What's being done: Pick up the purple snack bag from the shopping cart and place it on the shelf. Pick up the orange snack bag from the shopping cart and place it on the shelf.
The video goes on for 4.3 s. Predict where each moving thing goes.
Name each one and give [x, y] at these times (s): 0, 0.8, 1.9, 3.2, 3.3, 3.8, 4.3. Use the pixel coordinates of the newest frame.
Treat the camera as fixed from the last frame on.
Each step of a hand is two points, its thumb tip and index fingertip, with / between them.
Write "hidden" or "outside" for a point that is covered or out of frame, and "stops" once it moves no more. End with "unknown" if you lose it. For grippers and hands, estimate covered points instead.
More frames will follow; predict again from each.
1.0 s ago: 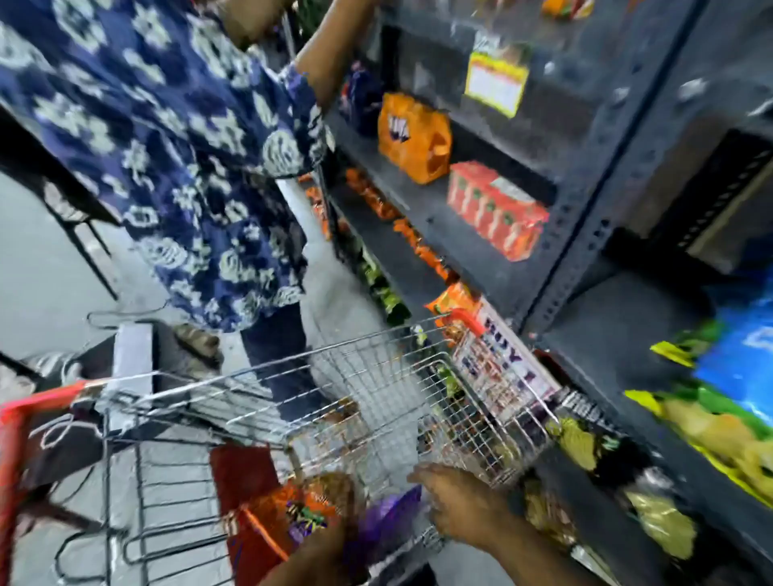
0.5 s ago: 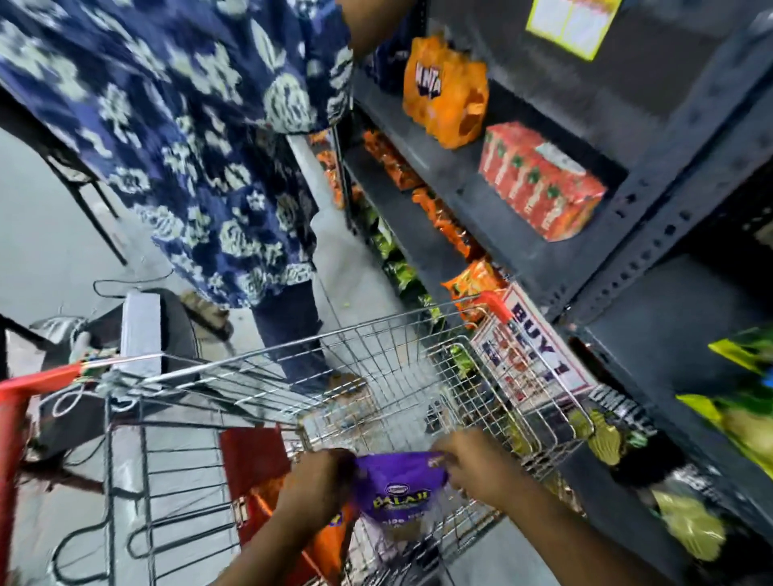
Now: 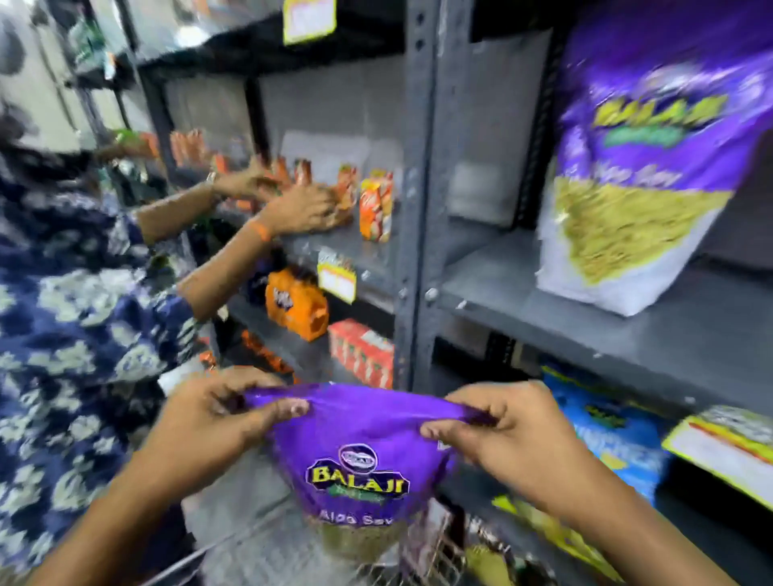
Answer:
purple Balaji Aloo Sev bag: [359, 483] outside outside stops
orange Balaji Tikha Mitha Mix bag: hidden hidden hidden outside outside outside [351, 526]
left hand: [311, 405]/[296, 408] outside outside outside outside outside [345, 446]/[373, 462]
right hand: [421, 431]/[441, 441] outside outside outside outside outside outside/[374, 571]

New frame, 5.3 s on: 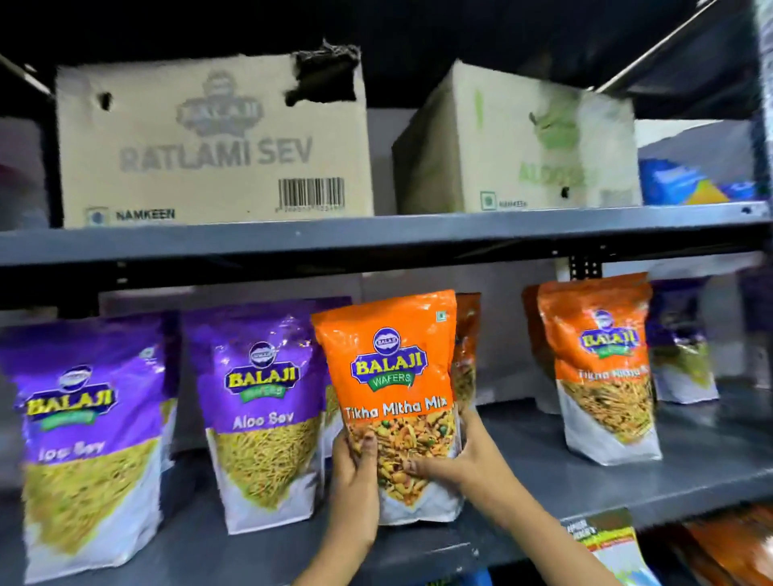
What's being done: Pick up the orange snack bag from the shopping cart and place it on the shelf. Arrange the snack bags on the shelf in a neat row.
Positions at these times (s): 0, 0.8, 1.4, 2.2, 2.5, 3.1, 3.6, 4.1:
purple Balaji Aloo Sev bag: [260, 417] [260, 417] [260, 417] [279, 412] [301, 408] [298, 407] [297, 408] [286, 411]
orange Balaji Tikha Mitha Mix bag: [396, 407] [458, 389] [459, 389] [450, 391] [450, 391] [455, 390] [450, 389] [425, 397]
left hand: [370, 432]/[361, 413] [451, 431]/[429, 415] [458, 437]/[437, 424] [232, 452]/[253, 450] [255, 455]/[280, 451] [257, 457]/[267, 449] [265, 454]/[265, 455] [12, 500]/outside
right hand: [408, 474]/[432, 411] [498, 399]/[487, 393] [493, 397]/[489, 395] [322, 444]/[311, 433] [342, 438]/[329, 428] [435, 435]/[520, 388] [423, 458]/[496, 386] [214, 525]/[227, 480]

